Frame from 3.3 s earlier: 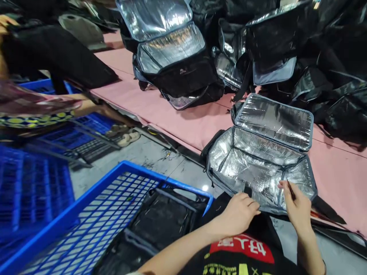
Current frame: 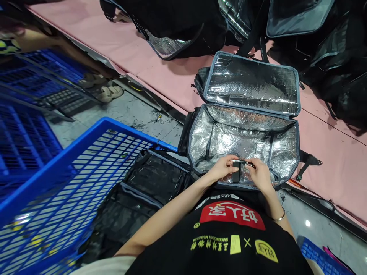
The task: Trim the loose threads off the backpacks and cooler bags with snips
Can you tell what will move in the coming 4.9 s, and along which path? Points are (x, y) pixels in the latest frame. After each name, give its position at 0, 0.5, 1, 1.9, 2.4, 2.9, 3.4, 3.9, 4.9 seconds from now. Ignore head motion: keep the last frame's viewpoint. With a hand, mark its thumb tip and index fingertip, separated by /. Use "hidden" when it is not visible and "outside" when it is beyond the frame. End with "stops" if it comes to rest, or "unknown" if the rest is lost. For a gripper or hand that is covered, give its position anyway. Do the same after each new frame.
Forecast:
left hand: (239, 170)/(239, 160) (236, 169)/(242, 160) (240, 171)/(243, 167) (238, 157)/(232, 162) (239, 160)/(235, 165) (238, 159)/(233, 164) (238, 161)/(236, 165) (238, 161)/(236, 165) (236, 160)/(237, 162)
right hand: (248, 166)/(244, 162) (239, 165)/(239, 162) (240, 165)/(240, 163) (250, 162)/(250, 158) stops

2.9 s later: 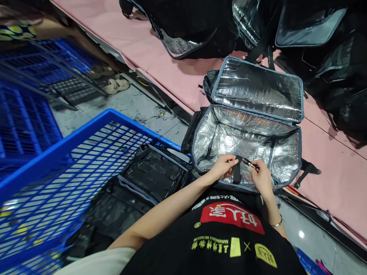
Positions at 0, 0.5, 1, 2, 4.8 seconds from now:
left hand: (239, 161)/(234, 166) (239, 164)/(237, 168) (239, 163)/(237, 167) (237, 162)/(238, 164) (191, 160)/(187, 163)

